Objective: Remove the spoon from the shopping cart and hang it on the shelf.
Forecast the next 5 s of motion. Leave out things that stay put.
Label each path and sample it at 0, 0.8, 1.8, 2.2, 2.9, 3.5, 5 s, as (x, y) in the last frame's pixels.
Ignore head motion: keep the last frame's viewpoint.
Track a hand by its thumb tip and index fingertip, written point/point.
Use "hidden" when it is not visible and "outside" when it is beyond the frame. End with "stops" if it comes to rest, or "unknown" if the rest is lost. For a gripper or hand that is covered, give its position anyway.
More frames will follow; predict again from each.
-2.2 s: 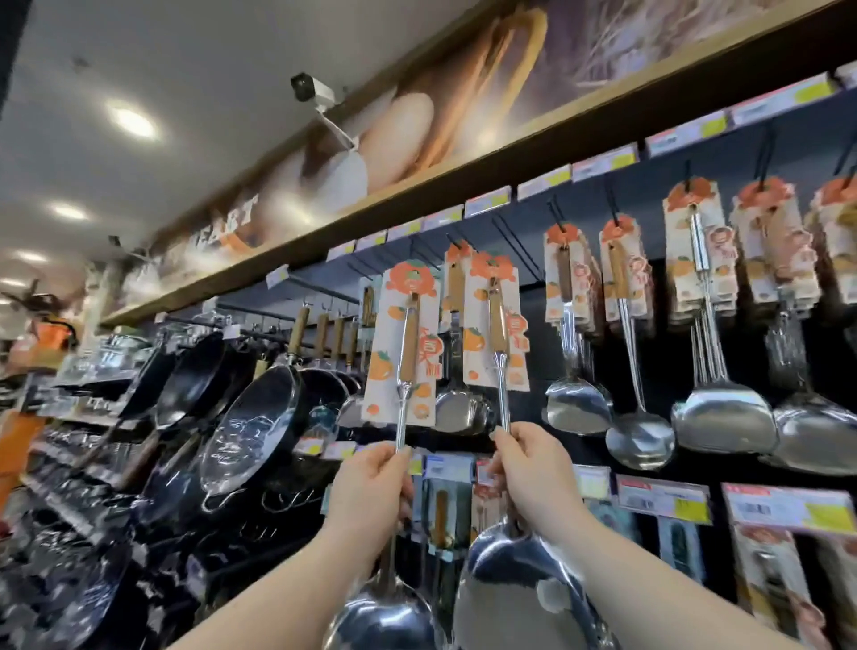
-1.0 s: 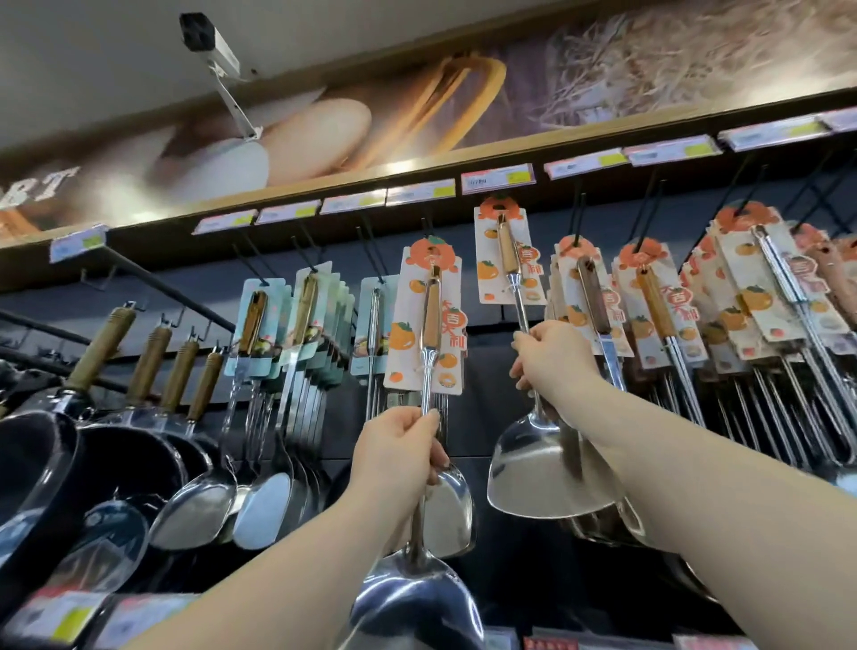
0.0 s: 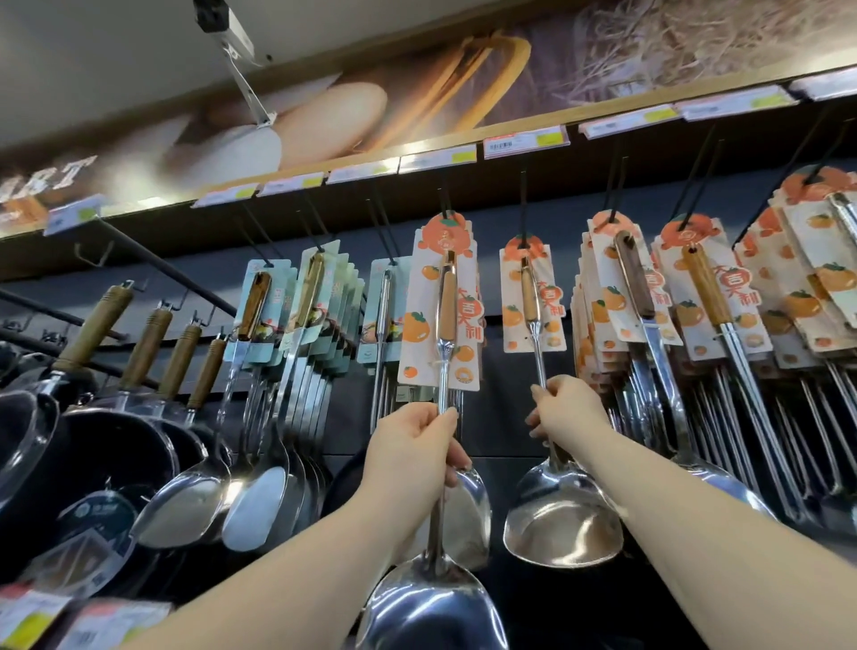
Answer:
steel spatula with orange-print card: (544, 391) hidden (523, 381) hidden hidden hidden hidden
steel spatula with orange-print card: (442, 429) (560, 386) (544, 350) (549, 375) (540, 411) (535, 419) hidden
left hand: (449, 409)/(458, 439) (569, 358)/(581, 368) (530, 431)/(541, 442) (532, 455)/(544, 469) (519, 448)/(510, 428) (574, 481)/(560, 484) unknown
right hand: (531, 384)/(533, 390) (543, 399)/(532, 375) (531, 329)/(526, 316) (535, 353)/(529, 347) (533, 406)/(531, 396) (581, 449)/(579, 439) unknown

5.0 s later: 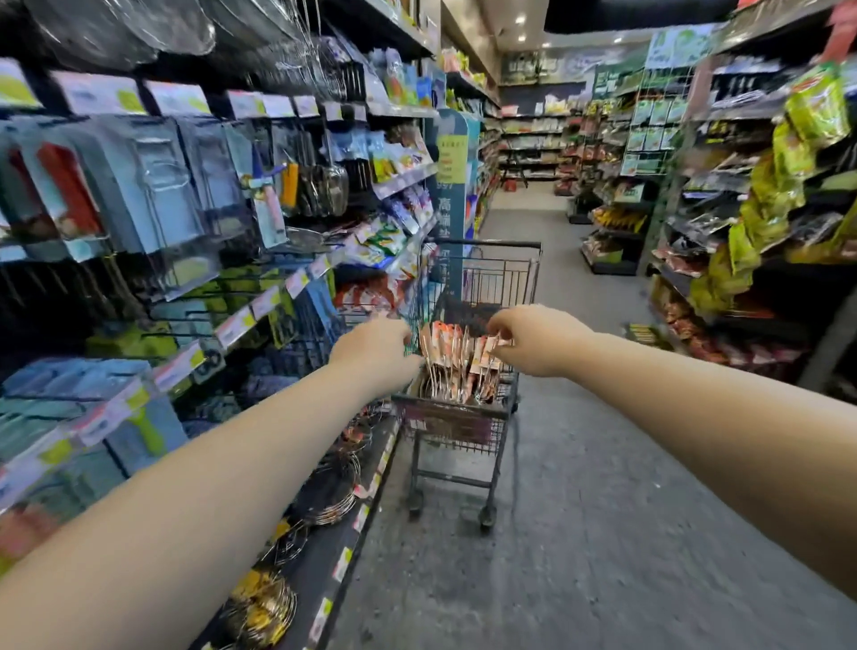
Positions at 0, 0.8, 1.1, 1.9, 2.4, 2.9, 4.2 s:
steel spatula with orange-print card: hidden (486, 371) (486, 371) (487, 371) (490, 377) (489, 357) (353, 228)
steel spatula with orange-print card: hidden (463, 367) (463, 367) (464, 367) (465, 371) (461, 358) (329, 236)
left hand: (424, 351)/(407, 342) (457, 327)/(450, 327) (460, 338)/(455, 339) (466, 377)/(464, 376) (467, 375)/(460, 379) (465, 365)/(464, 367) (329, 241)/(341, 238)
right hand: (493, 343)/(481, 326) (504, 318)/(499, 317) (507, 330)/(500, 333) (483, 380)/(487, 380) (484, 381)/(488, 385) (483, 363)/(484, 366) (358, 241)/(356, 243)

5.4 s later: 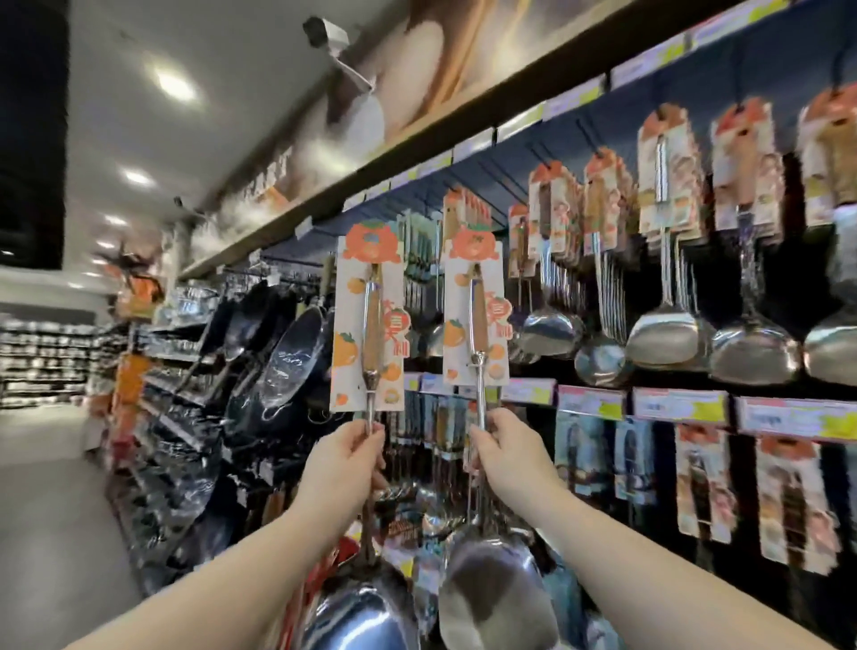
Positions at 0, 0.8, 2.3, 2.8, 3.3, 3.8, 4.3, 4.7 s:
steel spatula with orange-print card: (482, 432) (445, 311) (482, 299) (434, 307) (434, 307) hidden hidden hidden
steel spatula with orange-print card: (370, 436) (416, 336) (438, 309) (459, 298) (472, 286) (471, 280) (479, 288) (493, 293)
left hand: (376, 428)/(387, 444) (424, 328)/(423, 343) (447, 289)/(453, 293) (467, 277)/(471, 287) (485, 299)/(486, 302) (479, 285)/(483, 289) (490, 293)/(491, 299) (504, 310)/(505, 302)
right hand: (470, 419)/(470, 432) (477, 293)/(479, 306) (509, 287)/(518, 291) (452, 266)/(468, 266) (473, 249)/(491, 241) (470, 235)/(486, 230) (483, 243)/(493, 245) (493, 257)/(507, 255)

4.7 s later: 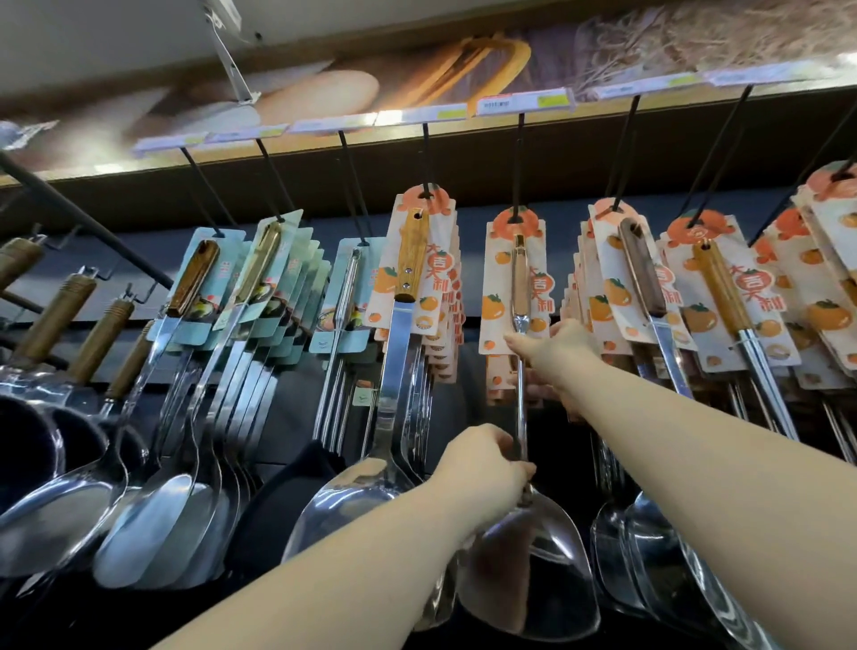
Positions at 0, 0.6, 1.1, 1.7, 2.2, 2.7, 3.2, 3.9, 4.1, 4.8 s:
left hand: (535, 460)/(518, 439) (542, 447)/(521, 424) outside unknown
right hand: (502, 330)/(528, 334) (522, 378)/(530, 358) outside unknown

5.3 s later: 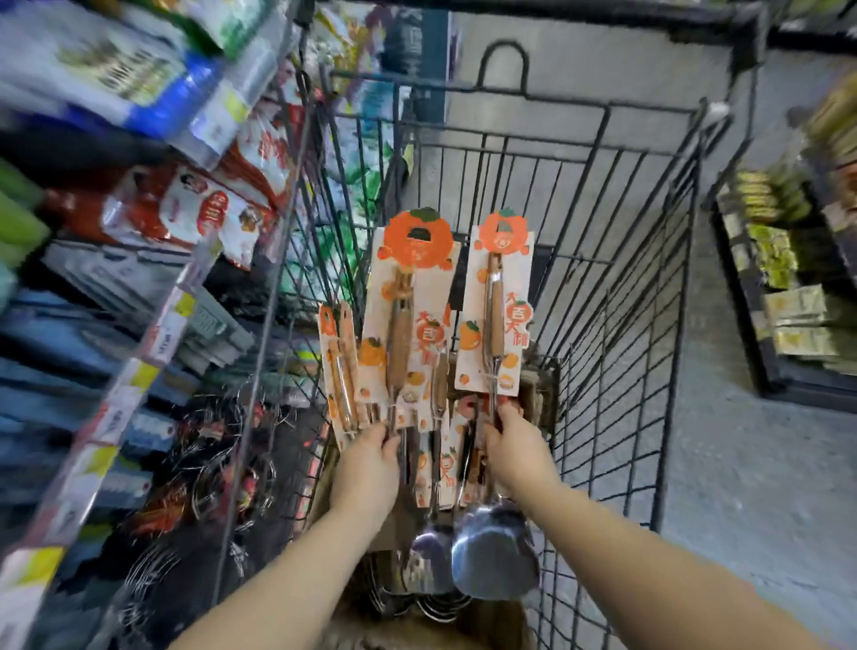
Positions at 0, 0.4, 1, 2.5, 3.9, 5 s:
steel spatula with orange-print card: (491, 406) (503, 357) hidden hidden hidden hidden
steel spatula with orange-print card: (391, 422) (355, 433) hidden hidden hidden hidden
left hand: (391, 430)/(390, 435) (366, 440)/(370, 436) unknown
right hand: (483, 417)/(481, 419) (533, 405)/(516, 396) unknown

